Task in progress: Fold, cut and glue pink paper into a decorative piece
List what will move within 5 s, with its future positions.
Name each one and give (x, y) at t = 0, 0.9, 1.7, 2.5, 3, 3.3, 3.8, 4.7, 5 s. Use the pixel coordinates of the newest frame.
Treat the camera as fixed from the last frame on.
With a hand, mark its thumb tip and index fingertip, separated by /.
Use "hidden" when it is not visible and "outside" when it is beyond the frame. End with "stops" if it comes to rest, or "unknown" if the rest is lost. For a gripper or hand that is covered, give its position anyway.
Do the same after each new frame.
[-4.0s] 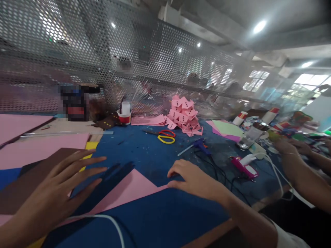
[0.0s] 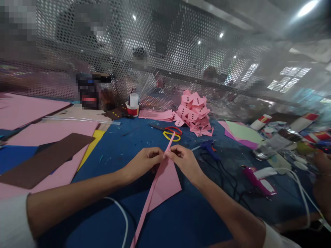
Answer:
left hand: (167, 157)/(163, 162) (166, 159)/(162, 165) (166, 160)/(164, 163) (165, 155)/(165, 161) (169, 159)/(168, 162) (169, 163)/(168, 166) (172, 168)/(167, 172) (170, 169)/(166, 174) (170, 168)/(166, 174)
right hand: (166, 152)/(166, 154) (165, 157)/(165, 158) (168, 156)/(166, 157) (171, 159)/(162, 157) (169, 156)/(167, 156) (170, 154)/(169, 157) (170, 155)/(169, 159) (169, 153)/(170, 158) (167, 155)/(168, 163)

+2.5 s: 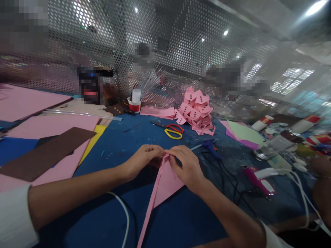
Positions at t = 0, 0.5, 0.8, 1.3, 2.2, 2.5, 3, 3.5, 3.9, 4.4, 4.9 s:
pink paper triangle with strip: (167, 181) (169, 180) (171, 178) (172, 180) (173, 180) (172, 180) (172, 179) (174, 178) (175, 179) (166, 145) (166, 142)
left hand: (168, 152)/(167, 158) (172, 156)/(170, 159) (172, 160)/(170, 163) (174, 165)/(169, 169) (172, 166)/(168, 171) (173, 165)/(168, 171) (172, 164)/(166, 171) (172, 165)/(166, 170) (174, 171)/(170, 173) (164, 143)/(160, 147) (161, 141)/(157, 143)
right hand: (173, 156)/(165, 154) (171, 153)/(169, 153) (173, 151)/(172, 154) (172, 152)/(171, 156) (172, 150)/(172, 155) (169, 152)/(170, 160) (167, 158)/(174, 162) (175, 149)/(180, 162) (173, 151)/(174, 159) (181, 153)/(172, 148) (166, 167)/(162, 163)

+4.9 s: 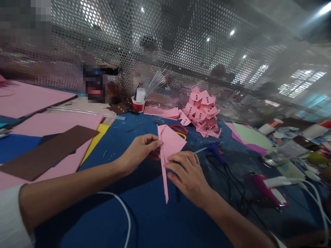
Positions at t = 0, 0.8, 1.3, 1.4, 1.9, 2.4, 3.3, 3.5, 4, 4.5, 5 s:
pink paper triangle with strip: (170, 145) (171, 147) (171, 148) (172, 148) (172, 147) (174, 149) (173, 152) (175, 161) (175, 170) (172, 172) (173, 169)
left hand: (165, 143)/(161, 145) (168, 146)/(163, 147) (168, 147)/(163, 149) (168, 146)/(163, 149) (171, 150)/(165, 153) (171, 156)/(169, 156) (171, 156)/(169, 158) (171, 161)/(171, 164) (169, 165)/(170, 166) (168, 163)/(170, 165) (171, 160)/(170, 162)
right hand: (170, 171)/(165, 167) (169, 171)/(166, 167) (169, 170)/(166, 167) (169, 170)/(167, 168) (166, 169)/(168, 168) (167, 166)/(174, 165) (170, 163)/(176, 159) (178, 156)/(184, 145) (181, 153)/(179, 157) (175, 160)/(177, 160) (177, 159)/(178, 162)

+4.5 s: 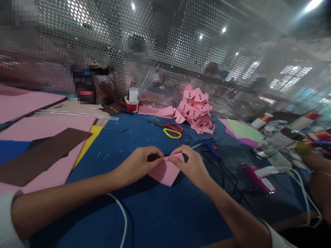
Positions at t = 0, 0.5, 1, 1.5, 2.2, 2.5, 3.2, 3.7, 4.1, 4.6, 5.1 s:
pink paper triangle with strip: (167, 169) (168, 166) (168, 159) (169, 158) (168, 160) (169, 158) (169, 157) (167, 159) (167, 152) (169, 154) (149, 175)
left hand: (163, 160)/(165, 162) (166, 157)/(165, 159) (165, 150)/(166, 154) (163, 148)/(164, 156) (159, 146)/(156, 158) (160, 145)/(159, 153) (161, 145)/(155, 156) (158, 142)/(154, 152) (155, 138)/(151, 148) (163, 150)/(162, 139) (137, 165)/(140, 159)
right hand: (169, 157)/(172, 157) (172, 156)/(173, 159) (177, 150)/(177, 153) (177, 150)/(178, 155) (178, 149)/(178, 155) (178, 148)/(179, 154) (180, 147)/(180, 153) (176, 149)/(177, 154) (188, 141)/(177, 142) (182, 146)/(180, 137) (172, 163)/(169, 158)

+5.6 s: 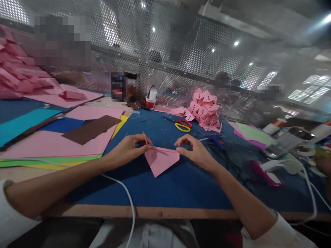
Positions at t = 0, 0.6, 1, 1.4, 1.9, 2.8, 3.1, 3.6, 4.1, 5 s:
pink paper triangle with strip: (161, 159) (156, 164) (160, 169) (159, 168) (161, 166) (161, 160) (163, 160) (160, 159) stops
left hand: (153, 145)/(153, 148) (153, 146)/(152, 145) (150, 168)/(158, 170) (156, 182)/(158, 171) (156, 176)/(155, 173) (157, 170)/(162, 164) (155, 167)/(162, 162) (157, 177)/(164, 172) stops
right hand: (178, 148)/(179, 144) (155, 185)/(156, 169) (158, 179)/(159, 172) (158, 182)/(159, 170) (158, 183)/(160, 169) (165, 166)/(166, 166) (164, 163)/(168, 165) (165, 163)/(163, 158) (166, 166)/(163, 164) (165, 166)/(164, 166)

